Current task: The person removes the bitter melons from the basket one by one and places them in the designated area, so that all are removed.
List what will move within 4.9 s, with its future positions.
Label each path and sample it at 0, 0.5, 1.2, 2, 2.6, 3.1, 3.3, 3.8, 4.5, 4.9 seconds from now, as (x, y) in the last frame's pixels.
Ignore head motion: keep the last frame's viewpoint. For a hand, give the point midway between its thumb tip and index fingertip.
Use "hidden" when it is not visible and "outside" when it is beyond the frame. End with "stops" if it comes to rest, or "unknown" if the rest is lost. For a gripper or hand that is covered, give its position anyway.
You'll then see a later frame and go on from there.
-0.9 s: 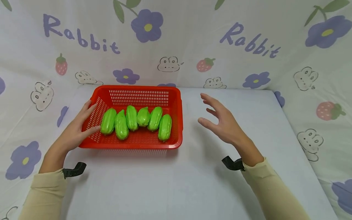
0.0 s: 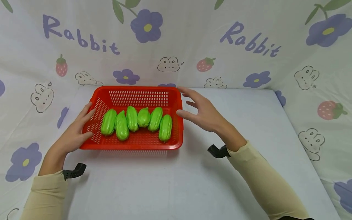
right hand: (180, 101) (169, 99) (156, 96) (146, 98) (143, 105) (143, 111) (143, 113) (145, 116) (145, 117) (145, 114)

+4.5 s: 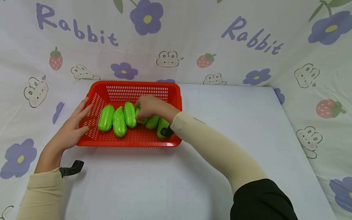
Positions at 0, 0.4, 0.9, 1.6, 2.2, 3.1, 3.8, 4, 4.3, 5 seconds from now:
green bitter melon: (141, 114) (141, 112) (144, 108) (154, 99) (165, 96) (186, 94) (192, 99) (192, 101) (192, 104) (190, 109)
right hand: (143, 114) (143, 111) (146, 106) (157, 100) (167, 96) (186, 93) (192, 98) (192, 100) (192, 102) (192, 107)

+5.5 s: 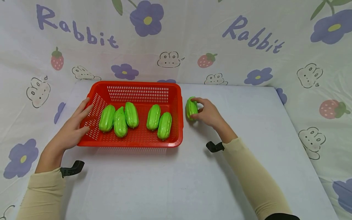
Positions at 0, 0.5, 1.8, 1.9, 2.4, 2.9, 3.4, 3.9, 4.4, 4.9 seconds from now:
right hand: (192, 108) (193, 109) (196, 100) (195, 99) (191, 92) (182, 89) (169, 90) (160, 93) (155, 99) (152, 102)

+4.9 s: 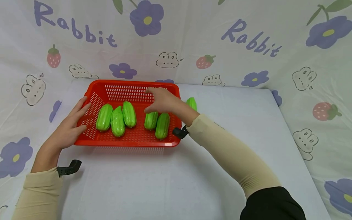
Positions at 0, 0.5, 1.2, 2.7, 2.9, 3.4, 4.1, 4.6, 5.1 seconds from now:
green bitter melon: (151, 117) (151, 117) (150, 117) (147, 117) (147, 117) (146, 115) (148, 110) (150, 107) (154, 105)
right hand: (151, 102) (149, 107) (151, 113) (149, 117) (149, 117) (148, 116) (151, 112) (152, 109) (155, 107)

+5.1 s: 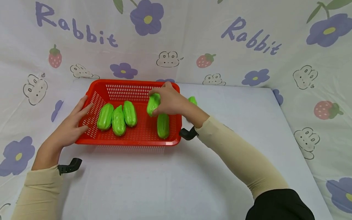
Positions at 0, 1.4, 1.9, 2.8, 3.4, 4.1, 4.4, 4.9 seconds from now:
green bitter melon: (154, 105) (169, 100) (180, 99) (199, 100) (207, 102) (208, 105) (207, 107) (206, 110)
right hand: (156, 106) (169, 102) (180, 102) (199, 102) (206, 104) (206, 107) (206, 108) (204, 111)

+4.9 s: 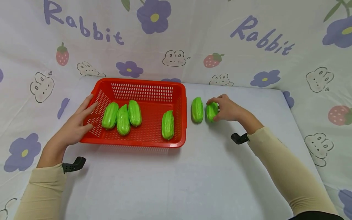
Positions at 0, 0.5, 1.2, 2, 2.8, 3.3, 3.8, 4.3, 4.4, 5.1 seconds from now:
right hand: (211, 112) (211, 112) (210, 113) (213, 104) (204, 94) (191, 89) (175, 89) (165, 96) (163, 98) (159, 105)

